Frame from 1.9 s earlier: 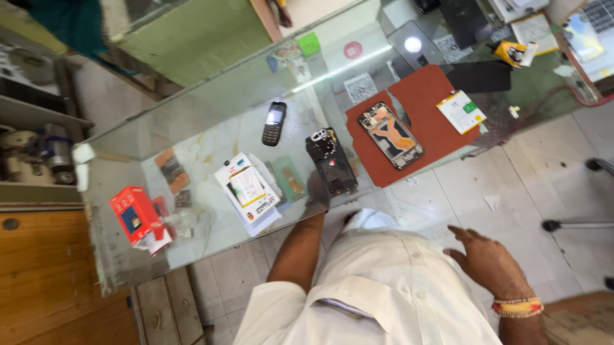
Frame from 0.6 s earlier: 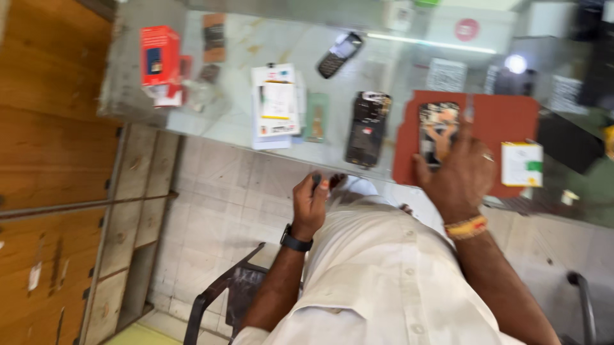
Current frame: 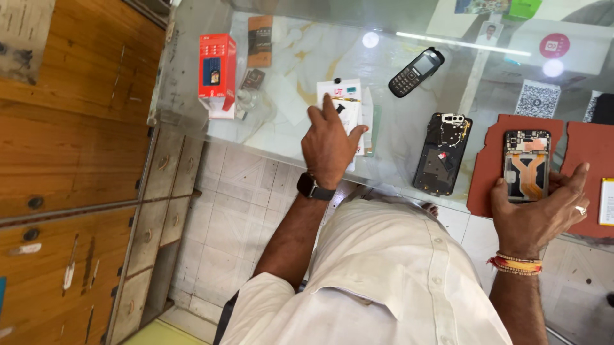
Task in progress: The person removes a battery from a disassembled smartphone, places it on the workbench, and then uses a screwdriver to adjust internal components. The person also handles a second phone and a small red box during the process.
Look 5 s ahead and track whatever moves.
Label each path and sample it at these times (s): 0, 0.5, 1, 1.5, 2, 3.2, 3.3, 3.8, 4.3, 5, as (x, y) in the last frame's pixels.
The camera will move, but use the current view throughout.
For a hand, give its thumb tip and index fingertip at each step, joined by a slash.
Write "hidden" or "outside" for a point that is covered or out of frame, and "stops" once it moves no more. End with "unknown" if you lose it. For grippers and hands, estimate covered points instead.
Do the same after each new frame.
opened Vivo smartphone: (527, 166) (526, 167) (528, 168) (551, 172) (561, 174) (560, 164) stops
white battery with yellow edges: (346, 116) (355, 122) (415, 174) (423, 178) (459, 179) (485, 192) (486, 198) (499, 202) (505, 205) (502, 197)
UT battery with green tab: (607, 202) (607, 202) (607, 202) (607, 202) (607, 202) (607, 202) (607, 202) (607, 202) outside (574, 201)
small blue and black screwdriver: (351, 158) (327, 113) (361, 134) (400, 157) (424, 175) (458, 175) (459, 173) (467, 169) (476, 172) (478, 164)
left hand: (367, 129)/(325, 96) (352, 121)/(348, 119) (412, 146)/(417, 169) (410, 165)/(416, 167) (444, 184)/(448, 177) (476, 186)/(477, 185) (478, 185)/(486, 179) (488, 185)/(495, 158) (498, 189)/(504, 161) (499, 182)/(503, 154)
right hand: (509, 195)/(578, 176) (506, 189)/(579, 173) (495, 190)/(590, 173) (547, 200)/(584, 178) (531, 189)/(597, 179) (503, 209)/(496, 207) (509, 210)/(503, 209) (587, 206)/(603, 213) outside (577, 204)/(581, 200)

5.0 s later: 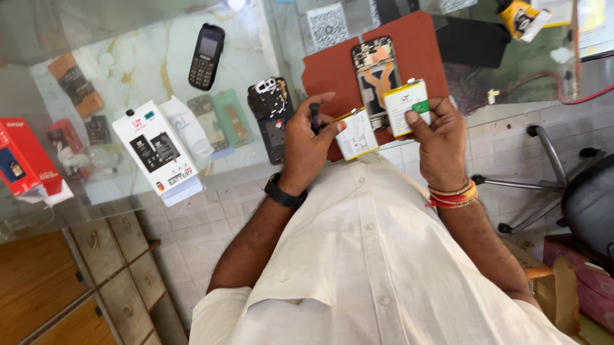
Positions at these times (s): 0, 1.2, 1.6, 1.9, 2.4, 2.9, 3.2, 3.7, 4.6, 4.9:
opened Vivo smartphone: (378, 82) (378, 82) (378, 82) (378, 82) (373, 80) (365, 81) stops
white battery with yellow edges: (355, 134) (324, 85) (315, 83) stops
UT battery with green tab: (408, 107) (420, 76) (428, 69) (414, 66) (417, 64) (417, 64) (418, 70) (411, 75) (373, 90) (379, 90)
small blue and black screwdriver: (315, 119) (292, 66) (322, 101) (333, 94) (276, 94) (260, 104) (251, 110) (236, 120) stops
left hand: (342, 124)/(332, 97) (317, 67)/(299, 52) (339, 94)/(323, 98) (335, 99)/(336, 94) (287, 97)/(263, 71) (234, 110)/(217, 85) (234, 108)/(217, 83) (352, 94)/(367, 84) (339, 113)/(347, 100) (338, 114)/(346, 100)
right hand: (407, 111)/(410, 105) (420, 78)/(426, 75) (428, 69)/(440, 65) (398, 87)/(426, 70) (362, 120)/(397, 72) (373, 109)/(412, 68) (408, 89)/(454, 54) (425, 78)/(423, 68) (390, 84)/(389, 80) (394, 87)/(395, 84)

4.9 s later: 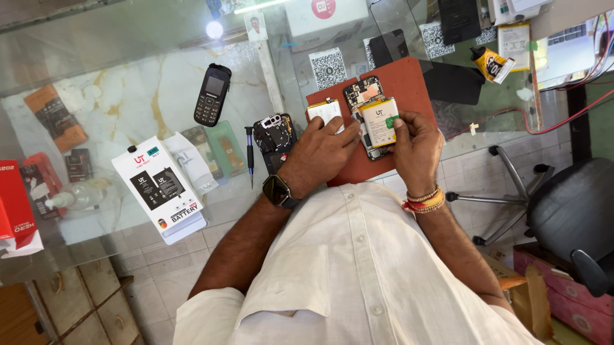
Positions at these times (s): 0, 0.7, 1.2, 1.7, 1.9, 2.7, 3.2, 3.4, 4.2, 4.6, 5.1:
left hand: (347, 146)/(354, 133) (344, 148)/(352, 133) (346, 148)/(356, 131) (347, 149)/(355, 132) (348, 148)/(357, 130) (355, 151)/(361, 136) (362, 155)/(373, 142) (361, 155)/(373, 142) (367, 151)/(377, 138) stops
right hand: (396, 120)/(396, 117) (389, 120)/(391, 115) (385, 121)/(392, 110) (383, 124)/(390, 111) (383, 123)/(391, 110) (397, 140)/(394, 135) (402, 142)/(395, 135) (401, 141)/(396, 134) (383, 115)/(378, 99) stops

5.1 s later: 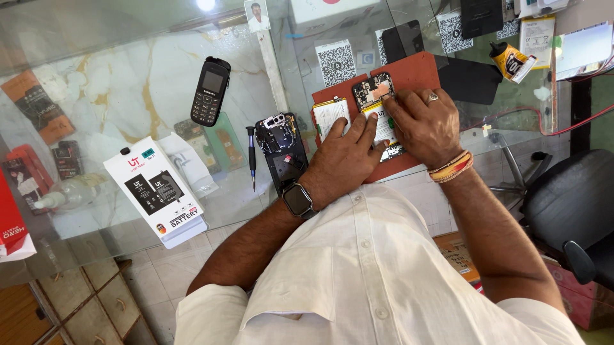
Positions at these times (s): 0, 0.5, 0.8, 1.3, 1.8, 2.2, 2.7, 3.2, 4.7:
left hand: (375, 154)/(383, 140) (374, 153)/(383, 137) (375, 152)/(383, 138) (376, 152)/(383, 138) (374, 153)/(381, 138) (373, 153)/(382, 137) (374, 155)/(382, 138) (374, 154)/(383, 137) (353, 140)/(342, 120)
right hand: (393, 112)/(387, 98) (395, 117)/(387, 97) (398, 113)/(388, 98) (390, 109)/(385, 96) (390, 113)/(383, 97) (400, 106)/(394, 94) (389, 112)/(386, 99) (406, 105)/(400, 95) (371, 152)/(419, 101)

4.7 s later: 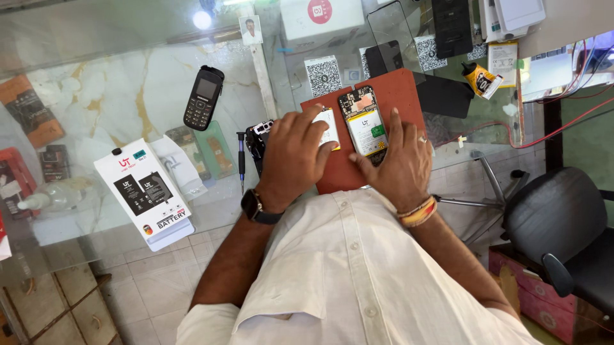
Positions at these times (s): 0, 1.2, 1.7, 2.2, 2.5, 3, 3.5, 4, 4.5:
opened Vivo smartphone: (365, 126) (350, 137) (345, 149) (349, 141) (361, 143) (365, 137) stops
UT battery with green tab: (367, 132) (358, 143) (353, 154) (357, 149) hidden hidden hidden hidden hidden
left hand: (336, 144)/(326, 126) (317, 135)/(339, 68) (322, 149)/(330, 124) (338, 135)/(337, 124) (353, 121)/(346, 116) (368, 113)/(359, 108) stops
right hand: (354, 158)/(397, 111) (366, 171)/(386, 104) (365, 182)/(377, 113) (372, 172)/(372, 124) (381, 149)/(382, 145) (385, 136)/(382, 134) stops

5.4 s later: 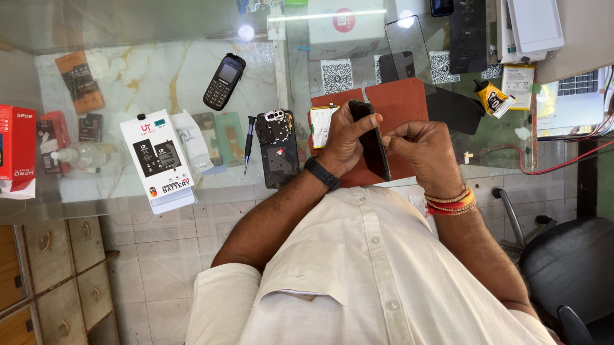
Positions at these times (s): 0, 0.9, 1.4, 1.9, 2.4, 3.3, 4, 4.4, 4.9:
opened Vivo smartphone: (369, 141) (370, 140) (370, 141) (370, 140) (371, 140) (372, 140) (367, 124) (374, 122) (373, 123)
left hand: (376, 116)/(368, 112) (378, 116)/(369, 111) (378, 117)/(369, 112) (377, 117)/(368, 112) (379, 116)/(370, 112) (381, 117)/(370, 111) (370, 98)/(362, 95) (365, 104)/(363, 96) (364, 105)/(363, 98)
right hand: (389, 139)/(387, 138) (390, 139)/(388, 137) (391, 140)/(388, 138) (389, 140)/(387, 138) (391, 139)/(389, 138) (392, 139)/(390, 138) (378, 161)/(386, 141) (383, 155)/(383, 144) (384, 154)/(385, 144)

